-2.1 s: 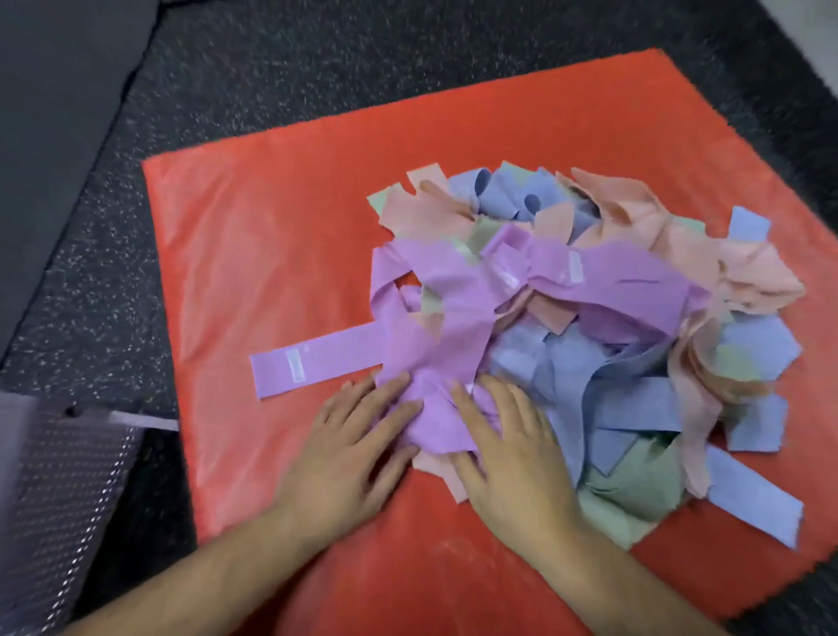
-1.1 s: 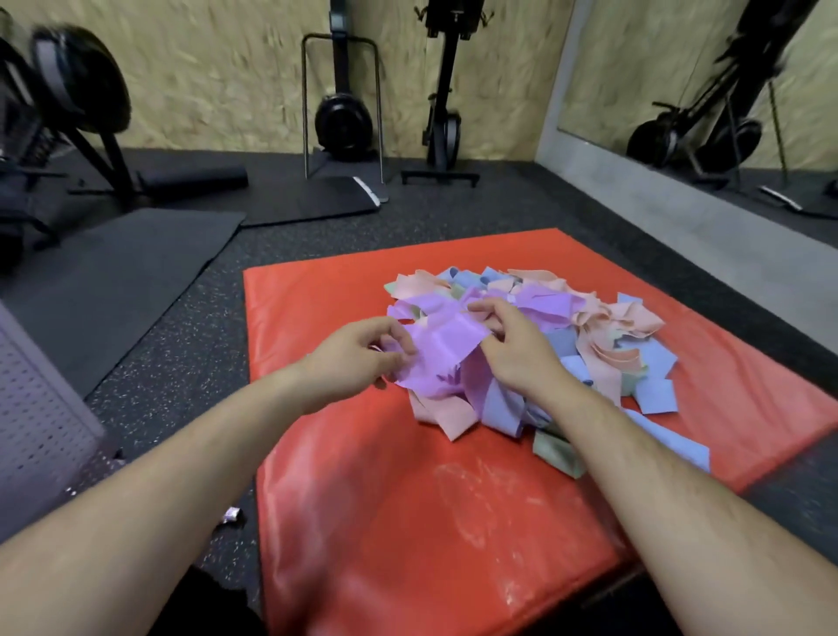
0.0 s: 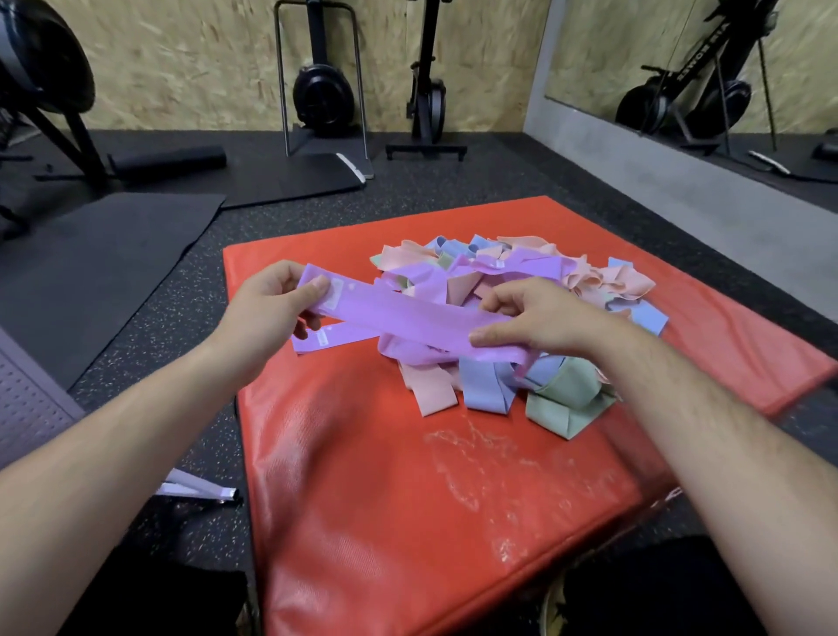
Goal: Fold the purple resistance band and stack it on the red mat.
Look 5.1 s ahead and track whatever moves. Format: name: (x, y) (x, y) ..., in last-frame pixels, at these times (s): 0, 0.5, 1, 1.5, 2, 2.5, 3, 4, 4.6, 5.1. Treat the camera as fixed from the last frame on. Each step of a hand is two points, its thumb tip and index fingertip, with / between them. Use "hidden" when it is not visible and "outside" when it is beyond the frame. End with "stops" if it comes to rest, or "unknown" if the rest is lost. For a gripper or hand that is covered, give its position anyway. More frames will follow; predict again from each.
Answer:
purple resistance band: (412, 319) (412, 392) (412, 451) (414, 452) stops
purple resistance band: (343, 334) (343, 334) (343, 334) (343, 334) (343, 334) (350, 332) (348, 337) (307, 269) (365, 319) (417, 428)
left hand: (324, 281)/(324, 290) (301, 384)/(293, 395) (312, 438)/(296, 437) (313, 446)/(303, 444) (330, 402)/(315, 403) (321, 336)/(312, 332) (321, 336)/(325, 325) (220, 251)/(218, 230) (246, 309)/(232, 291) (294, 418)/(284, 404)
right hand: (472, 338)/(481, 326) (510, 387)/(519, 394) (524, 461)/(526, 428) (517, 458)/(520, 453) (451, 387)/(454, 384) (368, 339)/(359, 334) (362, 335)/(352, 322) (399, 291)/(394, 299) (469, 317)/(468, 307) (533, 428)/(533, 419)

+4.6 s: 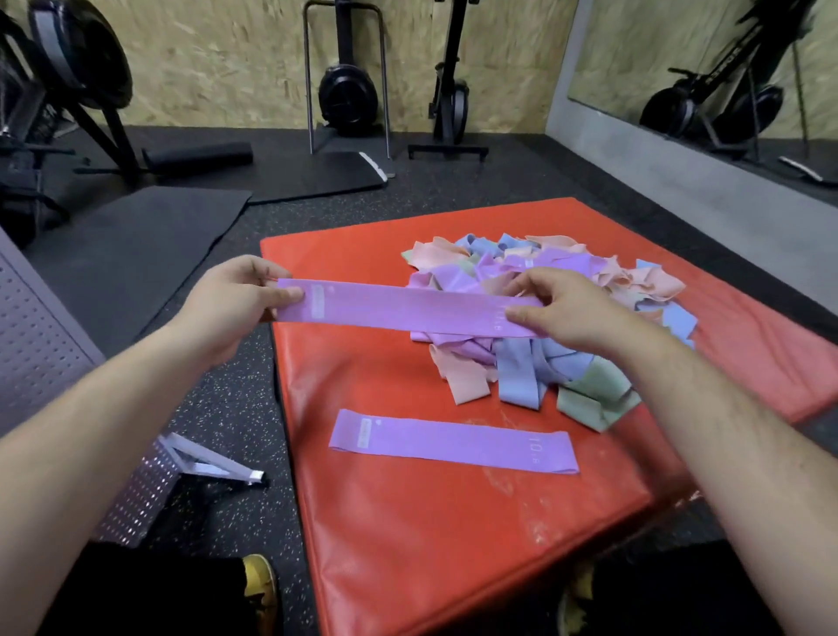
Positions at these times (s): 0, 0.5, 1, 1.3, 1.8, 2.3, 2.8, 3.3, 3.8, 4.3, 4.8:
purple resistance band: (409, 309) (456, 417) (453, 440) (455, 444) (455, 451) (456, 442) stops
purple resistance band: hidden (456, 304) (456, 304) (456, 304) (456, 304) (456, 304) (454, 304) (443, 291) (424, 307) (436, 332) (416, 328)
left hand: (299, 296)/(287, 278) (338, 400)/(330, 387) (343, 414)/(337, 399) (345, 424)/(337, 411) (347, 415)/(344, 416) (442, 336)/(443, 331) (454, 335)/(456, 305) (435, 265)/(448, 259) (424, 250)/(401, 211) (405, 253)/(406, 230) (412, 255)/(413, 248)
right hand: (508, 310)/(507, 300) (568, 419)/(568, 411) (559, 446)/(557, 435) (560, 451)/(557, 441) (549, 436)/(551, 438) (480, 337)/(475, 322) (486, 311)/(468, 303) (451, 282)/(441, 264) (445, 231)/(443, 255) (430, 266)/(424, 273) (427, 273)/(434, 239)

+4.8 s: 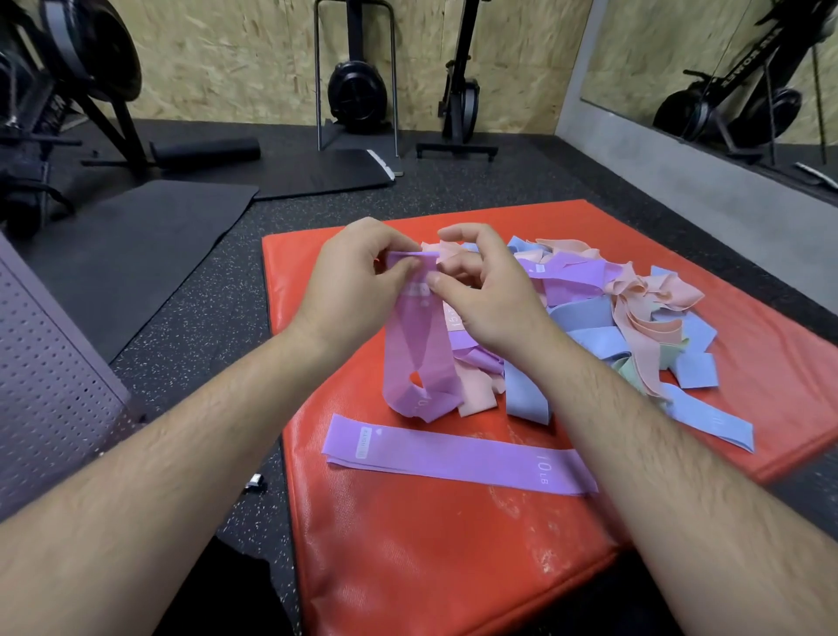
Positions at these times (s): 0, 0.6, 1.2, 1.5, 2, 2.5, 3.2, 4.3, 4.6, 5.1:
purple resistance band: (419, 334) (434, 316) (451, 350) (465, 390) (423, 442) (423, 445) (450, 454) (456, 459) stops
purple resistance band: hidden hidden hidden hidden (470, 350) (470, 350) (470, 350) (470, 350) (485, 338) (484, 337)
left hand: (416, 258)/(419, 251) (392, 241)/(383, 253) (344, 290)/(329, 301) (354, 340)/(337, 349) (352, 379)/(342, 381) (354, 388)/(338, 390) (338, 436)/(323, 434) (446, 362)/(446, 357) (471, 349)/(475, 330) (466, 347)/(471, 327)
right hand: (433, 278)/(441, 241) (427, 313)/(434, 311) (546, 387)/(546, 370) (572, 393)/(570, 396) (557, 448)/(556, 446) (528, 461)/(544, 465) (561, 459)/(560, 444) (495, 369)/(487, 361) (492, 348)/(502, 342) (507, 331)/(498, 332)

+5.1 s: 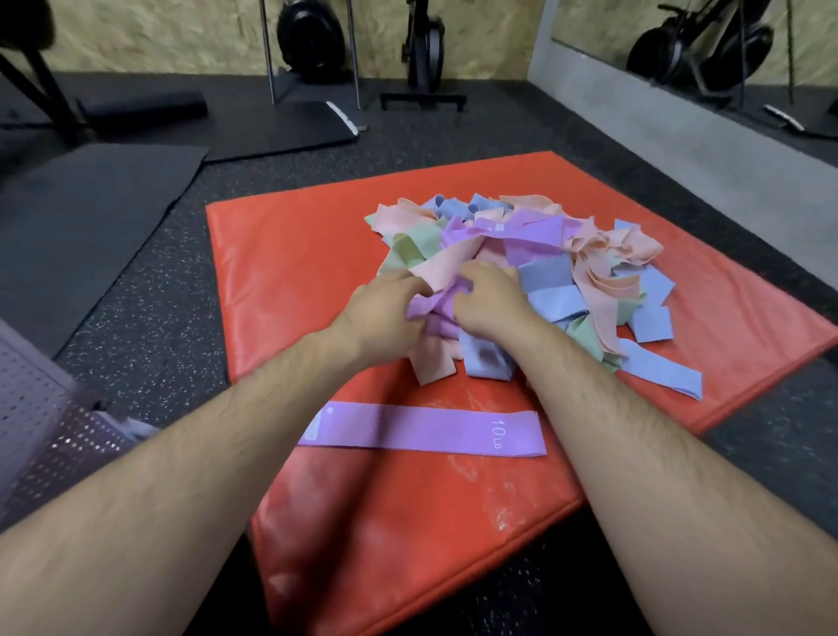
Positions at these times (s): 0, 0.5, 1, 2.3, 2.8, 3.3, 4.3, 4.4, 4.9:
purple resistance band: (439, 304) (404, 206) (369, 305) (348, 325) (410, 324) (401, 318) (416, 386) (417, 393) (413, 427)
left hand: (422, 315)/(427, 293) (406, 226)/(386, 181) (374, 229)/(348, 215) (362, 245)/(377, 233) (398, 243)/(401, 228) (368, 219)/(359, 226) (290, 361)/(278, 373) (291, 371)/(283, 380) (291, 403)/(274, 413)
right hand: (463, 297)/(455, 297) (455, 202)/(424, 128) (428, 226)/(434, 232) (429, 229)/(427, 243) (410, 232)/(402, 231) (377, 276)/(382, 273) (536, 380)/(541, 379) (538, 386)/(544, 391) (532, 421)/(533, 399)

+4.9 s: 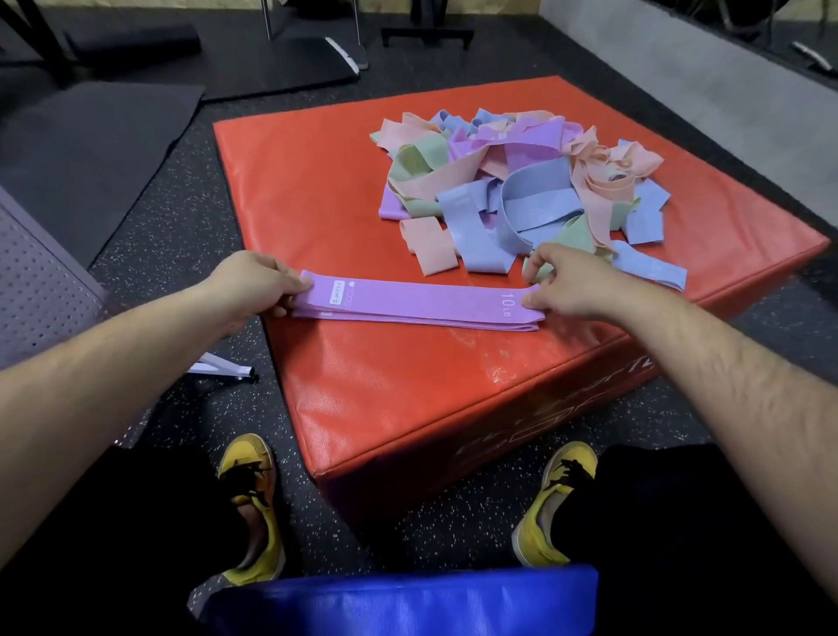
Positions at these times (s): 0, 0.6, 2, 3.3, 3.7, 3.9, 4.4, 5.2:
purple resistance band: (393, 203) (393, 203) (390, 169) (415, 171) (416, 167) (413, 163) (424, 216) (423, 303)
left hand: (309, 284)/(296, 288) (314, 278)/(307, 282) (361, 142)/(367, 144) (392, 117)/(391, 113) (349, 107)/(359, 107) (327, 102)/(334, 102) (308, 187)/(305, 184) (321, 287)/(300, 275)
right hand: (526, 301)/(528, 281) (510, 298)/(515, 298) (412, 172)/(403, 158) (401, 116)/(422, 142) (426, 188)/(440, 186) (454, 197)/(472, 199) (525, 232)/(542, 240) (530, 314)/(529, 305)

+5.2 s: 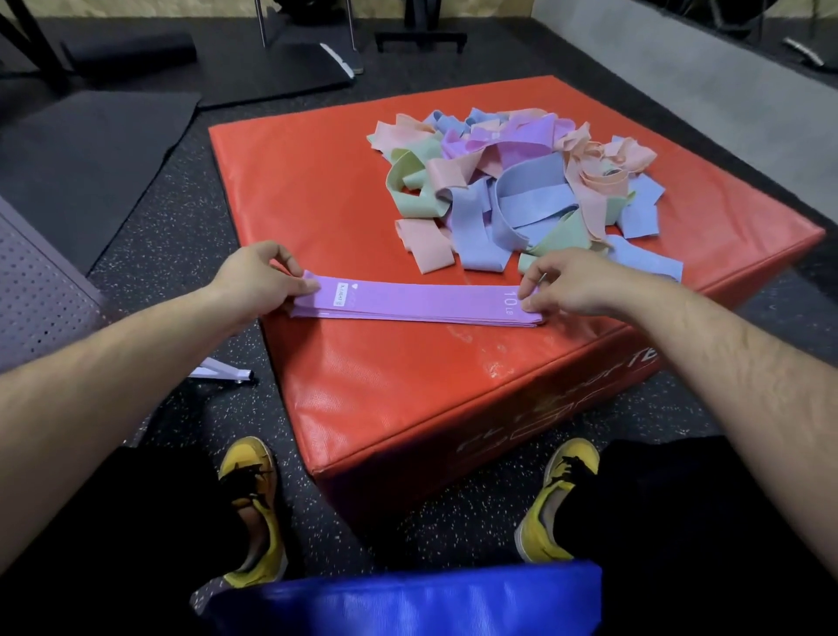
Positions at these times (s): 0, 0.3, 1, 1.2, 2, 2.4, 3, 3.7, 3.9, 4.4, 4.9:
purple resistance band: (524, 138) (524, 138) (524, 138) (524, 138) (527, 110) (504, 88) (447, 168) (411, 180) (416, 177) (416, 186) (414, 180)
left hand: (317, 286)/(296, 275) (315, 288)/(296, 278) (391, 219)/(382, 223) (453, 183)/(452, 189) (500, 101)/(517, 91) (473, 64)/(504, 58) (432, 179)/(428, 147) (399, 82)/(413, 65) (393, 91)/(400, 70) (408, 110)/(411, 85) (397, 114)/(414, 77)
right hand: (527, 309)/(525, 300) (525, 309)/(519, 303) (497, 226)/(502, 233) (518, 187)/(512, 192) (546, 124)/(533, 145) outside/(505, 58) (459, 80)/(440, 77) (441, 113)/(438, 107) (442, 112)/(437, 123) (456, 108)/(447, 88) (445, 130)/(438, 91)

